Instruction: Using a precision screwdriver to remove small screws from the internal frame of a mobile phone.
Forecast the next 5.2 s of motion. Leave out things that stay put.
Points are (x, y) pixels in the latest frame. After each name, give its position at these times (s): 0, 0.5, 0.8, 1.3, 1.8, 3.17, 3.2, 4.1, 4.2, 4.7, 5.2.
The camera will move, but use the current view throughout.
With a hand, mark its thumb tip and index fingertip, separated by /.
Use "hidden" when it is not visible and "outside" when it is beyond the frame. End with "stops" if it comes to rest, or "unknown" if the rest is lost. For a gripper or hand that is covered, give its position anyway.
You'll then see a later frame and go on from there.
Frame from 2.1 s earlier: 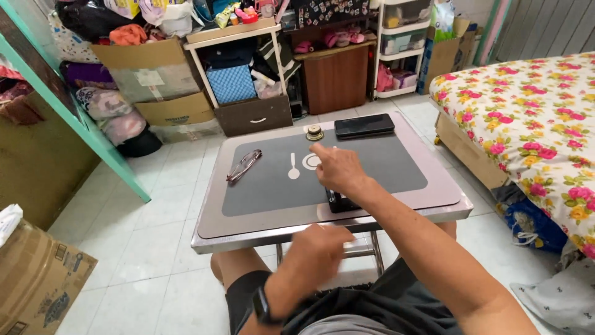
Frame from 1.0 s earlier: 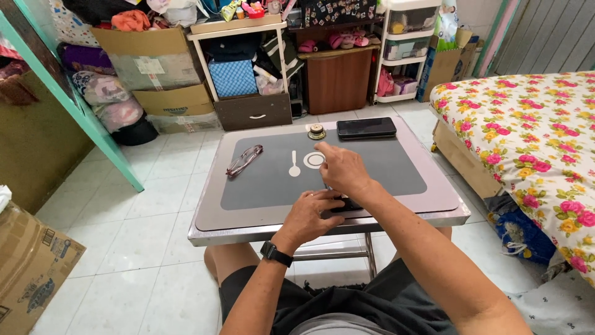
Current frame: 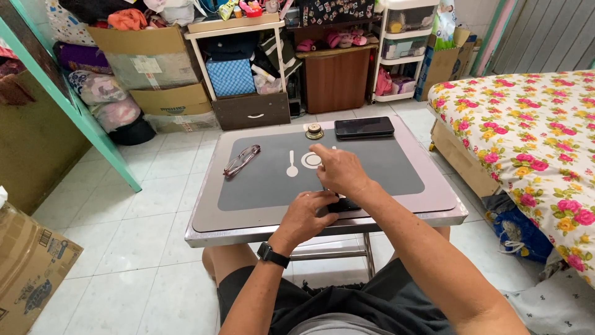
brass precision screwdriver: (323, 177) (324, 175) (324, 176) (323, 173) (331, 163) (332, 161) (332, 161) (327, 159) stops
right hand: (321, 168)/(311, 151) (318, 166)/(318, 150) (321, 164)/(316, 151) (324, 167)/(313, 148) (328, 163)/(317, 145) (329, 159)/(322, 145) (329, 159)/(322, 145) (329, 158)/(313, 146) (330, 156)/(313, 146) (327, 152)/(317, 142) (326, 153)/(316, 143)

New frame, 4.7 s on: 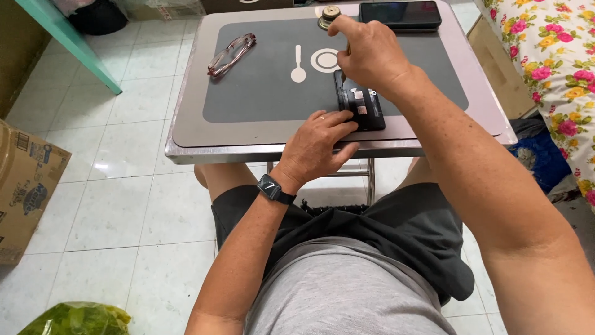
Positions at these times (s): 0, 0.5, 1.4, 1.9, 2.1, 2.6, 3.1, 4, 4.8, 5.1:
brass precision screwdriver: (347, 56) (349, 57) (349, 63) (350, 60) (348, 57) (357, 50) (357, 58) (360, 66) (354, 64) (353, 60)
right hand: (348, 50)/(335, 33) (347, 51)/(334, 35) (337, 48)/(344, 42) (343, 52)/(338, 39) (351, 53)/(329, 36) (359, 44)/(342, 26) (358, 50)/(348, 36) (358, 61)/(350, 48) (351, 62)/(342, 55) (361, 53)/(340, 41)

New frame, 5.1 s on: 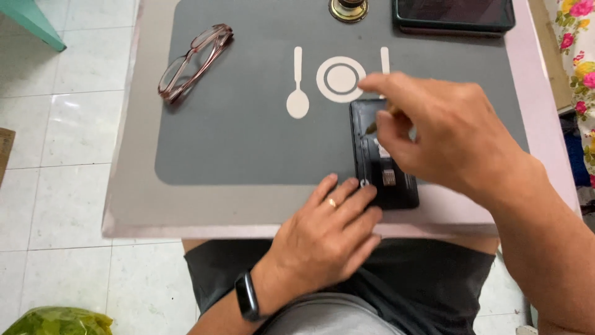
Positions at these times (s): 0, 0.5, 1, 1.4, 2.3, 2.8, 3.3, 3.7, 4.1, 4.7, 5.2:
brass precision screwdriver: (383, 119) (401, 74) (389, 118) (373, 136) (369, 115) (367, 123) (365, 120) (370, 121) (360, 125) (364, 124) (365, 118)
left hand: (378, 234)/(376, 214) (392, 208)/(399, 188) (386, 248)/(391, 225) (400, 229)/(408, 201) (394, 233)/(394, 201) (392, 229)/(393, 199) (393, 229)/(391, 194) (395, 230)/(392, 196) (391, 227)/(390, 196) (390, 223)/(389, 192) (415, 247)/(403, 199)
right hand: (397, 108)/(367, 89) (389, 62)/(388, 31) (376, 108)/(382, 84) (371, 126)/(362, 94) (367, 105)/(358, 79) (368, 116)/(348, 87) (366, 115)/(349, 82) (366, 110)/(354, 79) (363, 115)/(340, 88) (371, 125)/(343, 87) (369, 113)/(352, 69)

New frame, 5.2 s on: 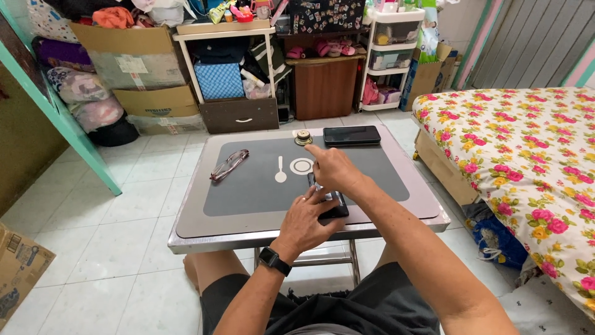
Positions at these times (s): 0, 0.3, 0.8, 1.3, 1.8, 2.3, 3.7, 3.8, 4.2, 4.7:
left hand: (349, 221)/(342, 205) (348, 219)/(341, 197) (346, 215)/(338, 184) (345, 220)/(337, 183) (346, 223)/(337, 197) (339, 220)/(333, 203) (346, 224)/(336, 207) stops

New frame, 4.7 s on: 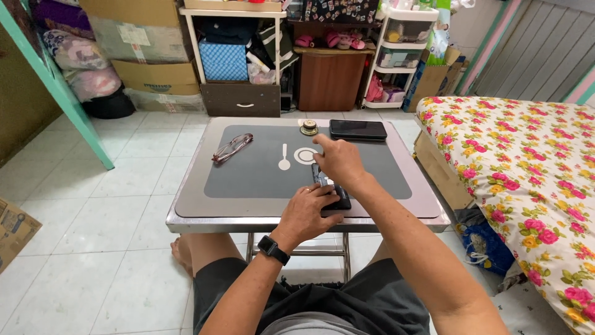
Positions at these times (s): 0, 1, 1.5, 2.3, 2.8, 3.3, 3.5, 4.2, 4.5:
left hand: (346, 217)/(340, 200) (346, 217)/(340, 200) (346, 216)/(341, 201) (347, 217)/(341, 200) (346, 216)/(341, 200) (346, 216)/(341, 199) (347, 216)/(337, 191) (348, 214)/(341, 182) (347, 214)/(340, 184)
right hand: (318, 155)/(315, 143) (318, 157)/(311, 142) (320, 159)/(308, 146) (320, 158)/(308, 143) (321, 157)/(311, 140) (317, 159)/(303, 141) (316, 160)/(299, 140) (321, 157)/(316, 141) (320, 156)/(315, 142)

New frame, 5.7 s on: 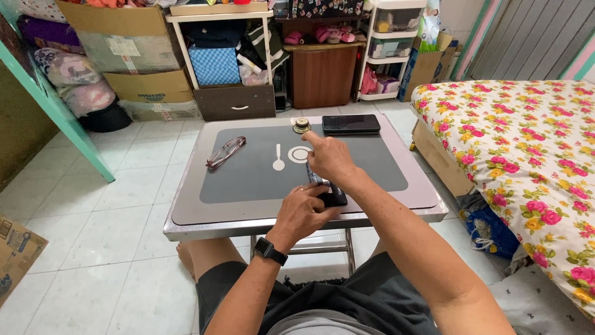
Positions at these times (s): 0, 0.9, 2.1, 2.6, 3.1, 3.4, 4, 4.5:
left hand: (342, 211)/(327, 217) (345, 214)/(338, 182) (347, 223)/(334, 179) (350, 229)/(336, 176) (344, 217)/(335, 195) (343, 215)/(337, 197) stops

